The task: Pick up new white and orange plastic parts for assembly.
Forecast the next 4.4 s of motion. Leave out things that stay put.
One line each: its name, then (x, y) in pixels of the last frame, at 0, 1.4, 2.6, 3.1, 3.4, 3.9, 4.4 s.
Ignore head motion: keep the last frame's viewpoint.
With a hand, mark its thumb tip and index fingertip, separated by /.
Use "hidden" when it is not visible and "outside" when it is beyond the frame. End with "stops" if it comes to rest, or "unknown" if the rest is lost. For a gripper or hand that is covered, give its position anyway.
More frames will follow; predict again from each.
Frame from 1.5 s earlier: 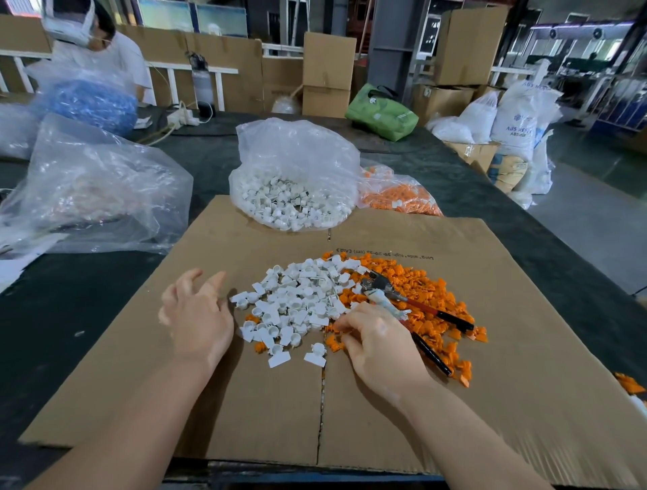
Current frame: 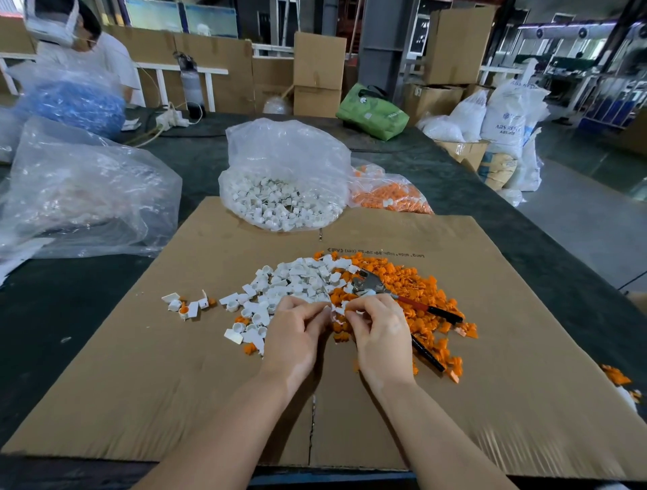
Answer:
white and orange plastic part: (336, 309) (331, 310) (328, 311) (327, 310) (328, 309) (326, 310) (321, 298)
left hand: (328, 304)/(332, 303) (324, 310)/(328, 311) (321, 308)/(333, 300) (327, 311)/(335, 300) (327, 310)/(334, 298) (328, 309)/(336, 296) (324, 299)/(330, 288)
right hand: (349, 308)/(347, 306) (338, 317)/(342, 325) (337, 321)/(332, 307) (335, 323)/(338, 320) (333, 324)/(340, 327) (333, 324)/(334, 306) (369, 294)/(370, 276)

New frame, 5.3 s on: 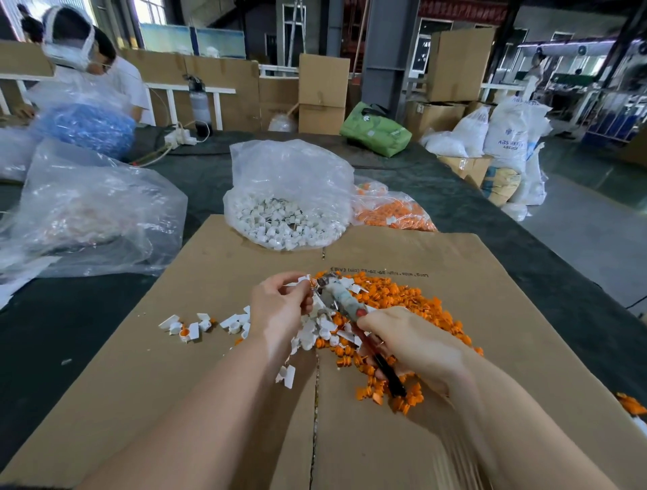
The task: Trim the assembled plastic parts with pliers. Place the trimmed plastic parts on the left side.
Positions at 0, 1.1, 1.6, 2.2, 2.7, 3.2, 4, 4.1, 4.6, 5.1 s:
red and black handled pliers: (358, 321) (373, 316) (395, 316) (403, 325) stops
white and orange plastic part: (305, 281) (309, 296) (332, 324) (329, 337) (330, 333) (327, 326) stops
left hand: (304, 279)/(307, 273) (308, 298)/(313, 290) (334, 324)/(344, 315) (337, 345)/(349, 325) (327, 336)/(341, 314) (344, 337)/(339, 317) (325, 334)/(339, 316) (324, 335)/(340, 318) (336, 338)/(340, 319) (341, 334)/(335, 312)
right hand: (356, 323)/(360, 339) (364, 324)/(380, 323) (372, 334)/(368, 305) (336, 342)/(334, 343) (338, 342)/(344, 347) (346, 331)/(337, 321) (337, 328)/(343, 334) (336, 329)/(344, 334) (336, 333)/(331, 332) (345, 329)/(332, 323)

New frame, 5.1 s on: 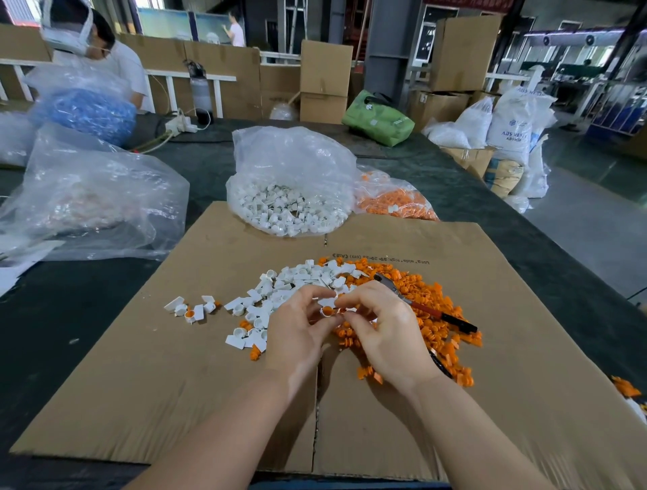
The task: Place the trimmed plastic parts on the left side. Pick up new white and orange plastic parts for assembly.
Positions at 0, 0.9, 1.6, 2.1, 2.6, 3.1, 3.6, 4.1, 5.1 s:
white and orange plastic part: (329, 307) (300, 297) (254, 298) (222, 298) stops
white and orange plastic part: hidden hidden hidden (301, 347) (312, 321) (321, 311) (327, 310) (329, 319) (324, 318)
left hand: (343, 316)/(338, 295) (307, 304)/(306, 285) (243, 285)/(232, 262) (309, 349)/(310, 337) (322, 315)/(314, 317) (328, 308)/(325, 313) (323, 316)/(334, 300) (329, 322)/(336, 313) (325, 320)/(333, 313)
right hand: (347, 311)/(335, 305) (334, 305)/(325, 294) (347, 314)/(336, 308) (344, 328)/(328, 322) (352, 328)/(348, 325) (353, 315)/(349, 313) (335, 312)/(337, 319) (337, 320)/(344, 330) (328, 322)/(318, 303)

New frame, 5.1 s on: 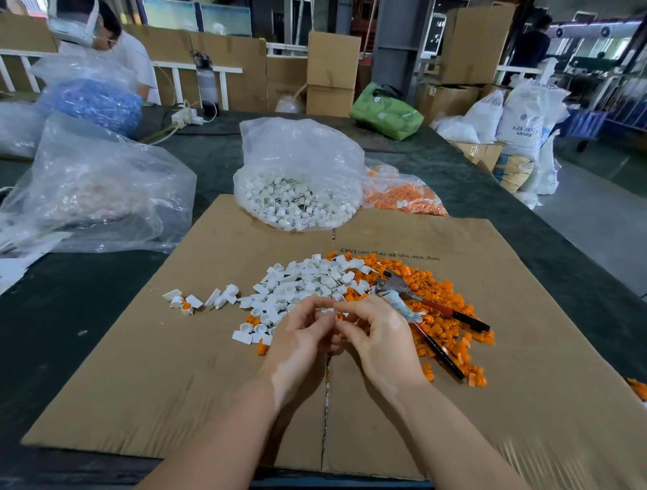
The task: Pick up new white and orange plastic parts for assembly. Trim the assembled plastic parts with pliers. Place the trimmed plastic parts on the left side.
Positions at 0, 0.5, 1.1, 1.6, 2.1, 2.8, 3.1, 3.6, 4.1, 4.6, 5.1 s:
red and black handled pliers: (419, 305) (419, 305) (413, 308) (392, 291) (355, 303) (365, 302) (411, 309) (419, 310) stops
white and orange plastic part: (334, 314) (338, 314) (333, 309) (327, 284) (313, 268) (314, 278) (328, 305) (336, 318) (336, 323) stops
left hand: (334, 316)/(342, 310) (336, 317)/(342, 308) (330, 313)/(336, 301) (330, 286)/(330, 278) (311, 271)/(314, 263) (315, 282)/(312, 272) (321, 300)/(339, 293) (331, 312)/(350, 303) (341, 332)/(345, 309) stops
right hand: (338, 318)/(327, 299) (340, 319)/(334, 295) (411, 317)/(439, 293) (382, 288)/(398, 301) (347, 302)/(354, 319) (352, 300)/(370, 315) (395, 309)/(426, 308) (347, 327)/(343, 322) (358, 323)/(349, 313) (342, 334)/(343, 337) (346, 334)/(341, 326)

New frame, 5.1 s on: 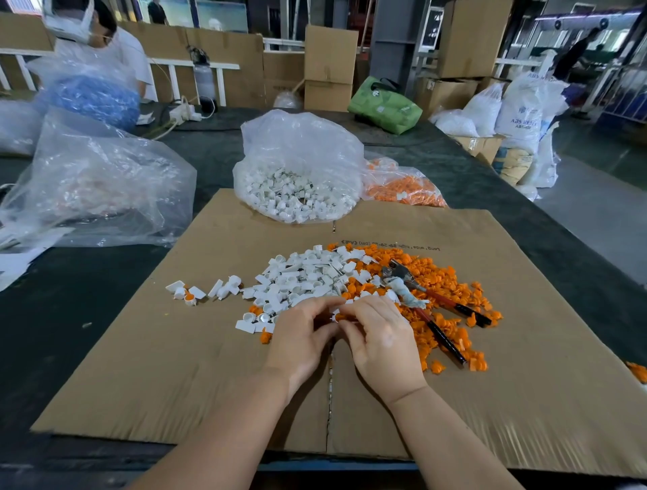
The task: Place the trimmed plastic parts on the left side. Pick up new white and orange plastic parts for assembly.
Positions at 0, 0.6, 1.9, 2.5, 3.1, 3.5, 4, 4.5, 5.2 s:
white and orange plastic part: (338, 315) (329, 300) hidden hidden hidden hidden hidden hidden hidden
white and orange plastic part: hidden hidden hidden hidden hidden (326, 296) (336, 301) (337, 304) (345, 305)
left hand: (342, 321)/(347, 297) (333, 307)/(332, 287) (327, 309)/(333, 291) (321, 292)/(324, 295) (318, 284)/(325, 280) (328, 292)/(335, 296) (341, 295)/(343, 305) (342, 300)/(347, 300) (337, 304)/(340, 306)
right hand: (348, 322)/(343, 313) (348, 314)/(344, 309) (338, 313)/(324, 302) (337, 316)/(337, 317) (335, 316)/(344, 313) (348, 310)/(359, 313) (369, 299)/(375, 301) (365, 308)/(358, 297) (353, 303)/(356, 311)

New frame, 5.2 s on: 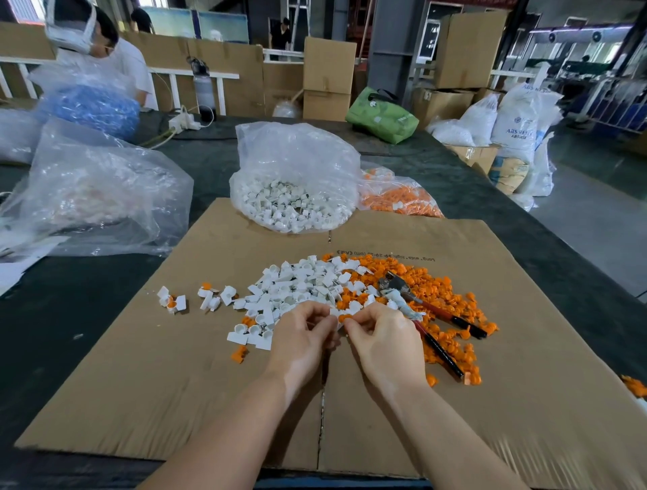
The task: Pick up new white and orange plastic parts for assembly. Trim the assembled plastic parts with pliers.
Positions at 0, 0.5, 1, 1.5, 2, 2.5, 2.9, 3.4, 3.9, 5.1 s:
red and black handled pliers: (417, 309) (417, 309) (417, 309) (417, 309) (415, 310) (420, 306) (418, 306) (418, 305) (431, 291) (364, 320)
white and orange plastic part: (339, 317) (339, 321) (337, 320) (337, 317) (335, 311) (334, 306) (334, 306) (337, 306) (335, 303) (325, 289)
left hand: (331, 316)/(333, 318) (332, 320)/(337, 325) (332, 320)/(334, 321) (339, 317)/(335, 320) (335, 311)/(334, 314) (336, 304)/(336, 309) (337, 304)/(336, 308) (340, 303)/(339, 306) (339, 302)/(337, 309) (327, 292)/(331, 294)
right hand: (347, 315)/(349, 324) (341, 321)/(347, 326) (341, 322)/(337, 305) (339, 325)/(337, 299) (411, 318)/(430, 314) (408, 307)/(437, 299) (403, 314)/(433, 306) (400, 310)/(433, 300) (418, 285)/(437, 285) (355, 327)/(370, 334)

